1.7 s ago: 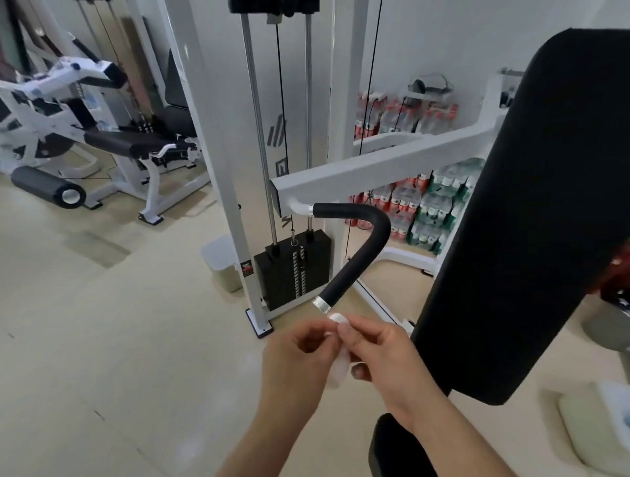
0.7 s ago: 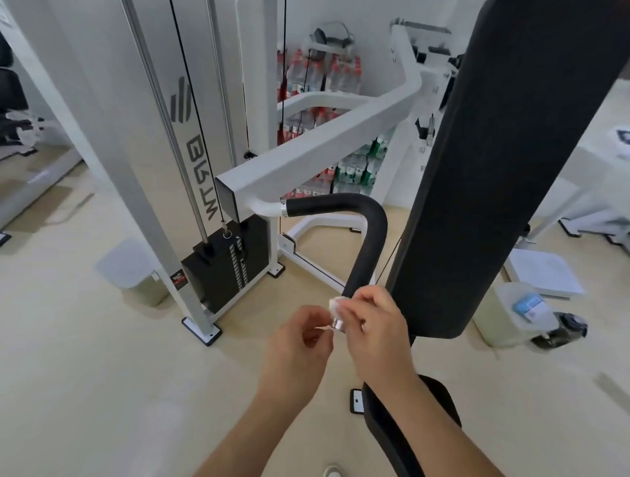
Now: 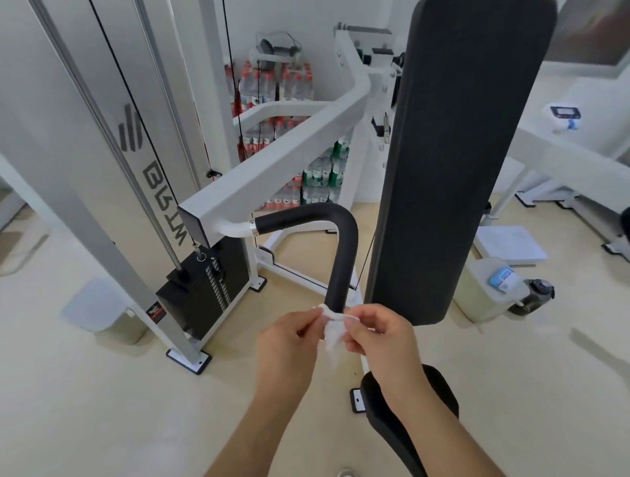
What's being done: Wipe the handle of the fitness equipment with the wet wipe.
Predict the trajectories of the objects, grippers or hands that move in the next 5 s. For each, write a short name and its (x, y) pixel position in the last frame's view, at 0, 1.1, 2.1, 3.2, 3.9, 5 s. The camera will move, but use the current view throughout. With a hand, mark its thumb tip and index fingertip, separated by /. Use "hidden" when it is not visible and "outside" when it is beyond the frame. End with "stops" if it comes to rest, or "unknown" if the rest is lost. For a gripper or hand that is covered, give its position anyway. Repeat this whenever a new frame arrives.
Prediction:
white wet wipe: (335, 329) (331, 309) (327, 282) (344, 248) (339, 234) (323, 211)
left hand: (322, 315)/(327, 305) (337, 333)/(328, 328) (324, 303)/(335, 292) (348, 252)/(338, 262) (353, 257)/(352, 242) (337, 238)/(342, 217)
right hand: (348, 319)/(345, 315) (342, 334)/(335, 316) (339, 271)/(336, 272) (357, 246)/(356, 236) (349, 224)/(346, 223) (320, 206)/(322, 210)

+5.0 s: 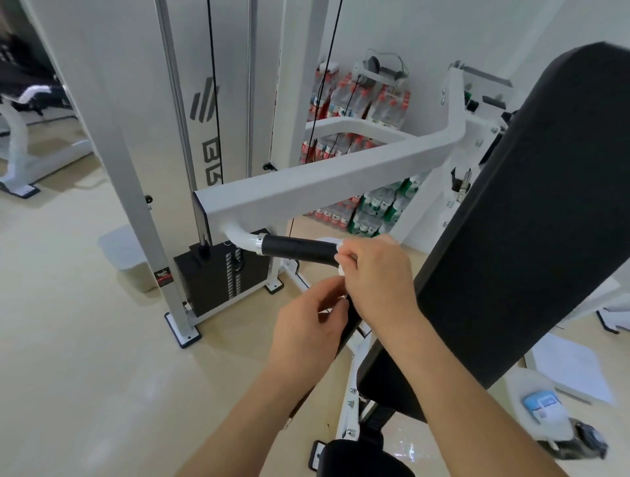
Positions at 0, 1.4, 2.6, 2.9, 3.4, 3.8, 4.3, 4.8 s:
white wet wipe: (342, 260) (289, 255) (272, 253) (264, 264) (275, 255) (277, 265) (249, 268) (302, 269)
left hand: (342, 299)/(359, 277) (250, 301)/(261, 251) (274, 253)/(280, 235) (274, 259)/(276, 243) (256, 258)/(274, 235) (262, 249)/(279, 237) (249, 264)/(241, 260) (295, 261)/(295, 260)
right hand: (341, 253)/(341, 258) (288, 244)/(290, 249) (313, 253)/(308, 236) (323, 242)/(307, 229) (331, 284)/(315, 253) (342, 287)/(349, 251) (327, 291)/(325, 257) (358, 307)/(354, 277)

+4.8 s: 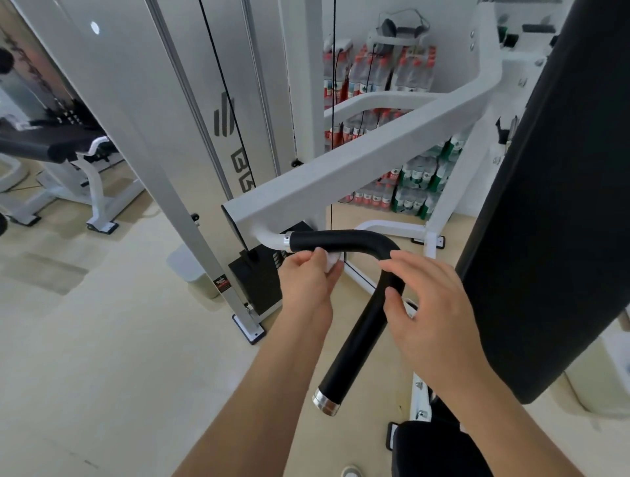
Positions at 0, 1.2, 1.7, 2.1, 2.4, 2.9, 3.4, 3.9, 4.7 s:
white wet wipe: (331, 261) outside hidden hidden hidden hidden hidden hidden hidden
left hand: (323, 254)/(323, 253) outside unknown
right hand: (389, 291)/(381, 262) outside unknown

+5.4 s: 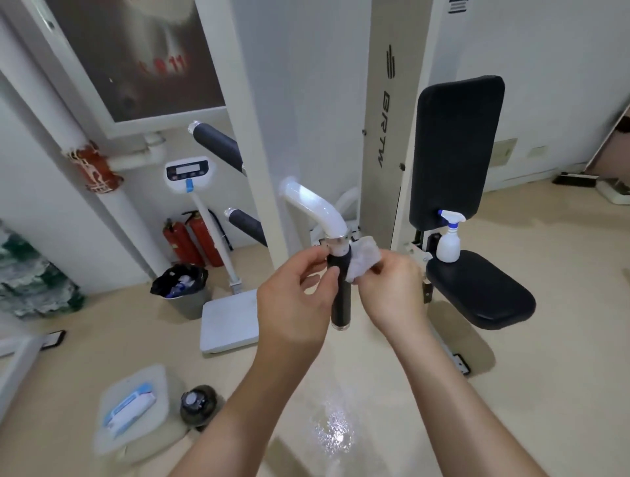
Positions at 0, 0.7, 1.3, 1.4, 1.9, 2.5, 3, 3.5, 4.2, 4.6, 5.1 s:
white wet wipe: (362, 258) (345, 271) (340, 265) (339, 262) (341, 261) (338, 263) (340, 252) (340, 276) (330, 261) (339, 268) (341, 260)
left hand: (335, 266)/(336, 247) (358, 302)/(368, 288) (321, 257)/(326, 238) (345, 263)/(340, 235) (355, 253)/(347, 244) (362, 247)/(345, 252) (360, 236)/(347, 244) (362, 276)/(347, 267) (323, 252)/(326, 250) (342, 287)/(346, 263) (345, 265)/(346, 273)
right hand: (354, 260)/(352, 280) (344, 284)/(346, 282) (356, 261)/(354, 252) (356, 262)/(351, 252) (367, 261)/(348, 241) (366, 269)/(346, 239) (351, 254)/(343, 225) (346, 272)/(343, 253) (356, 249)/(344, 228) (357, 250)/(349, 227) (357, 252)/(350, 227)

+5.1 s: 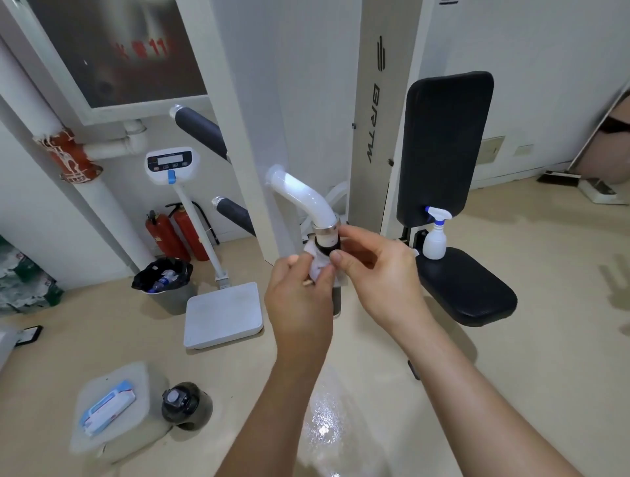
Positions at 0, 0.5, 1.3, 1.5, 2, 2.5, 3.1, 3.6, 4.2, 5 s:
white wet wipe: (321, 262) (324, 284) (332, 301) (329, 306) (325, 315) (308, 328) (331, 328) (331, 320) (333, 330) (318, 310)
left hand: (326, 267)/(326, 275) (338, 275)/(325, 293) (345, 297)/(331, 308) (341, 305)/(332, 304) (342, 312)/(333, 323) (316, 323)/(312, 325) (320, 317)/(321, 312) (323, 312)/(321, 311) (322, 305)/(324, 293) (312, 303)/(325, 298)
right hand: (337, 254)/(331, 228) (334, 254)/(325, 233) (343, 265)/(330, 232) (335, 273)/(325, 243) (323, 268)/(316, 247) (334, 293)/(333, 264) (339, 332)/(323, 333) (341, 317)/(331, 328) (325, 334)/(322, 327) (334, 306)/(335, 294)

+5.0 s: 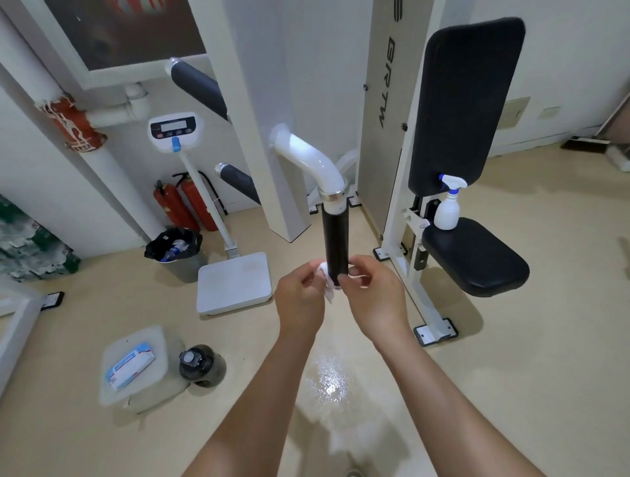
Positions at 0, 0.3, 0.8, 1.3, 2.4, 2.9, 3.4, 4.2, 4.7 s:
white wet wipe: (326, 278) (325, 275) (317, 254) (317, 318) (87, 259) (161, 192) (206, 171) (237, 179) (231, 174)
left hand: (320, 271)/(333, 266) (326, 269)/(338, 263) (310, 253)/(321, 240) (310, 320)/(318, 339) (100, 229)/(92, 225) (168, 191)/(153, 175) (206, 166)/(217, 155) (219, 172)/(223, 156) (223, 175)/(236, 160)
right hand: (342, 274)/(343, 263) (342, 273)/(334, 267) (342, 279)/(327, 262) (337, 274)/(349, 255) (85, 241)/(108, 238) (177, 186)/(172, 183) (211, 175)/(207, 165) (238, 180)/(243, 173) (228, 175)/(240, 171)

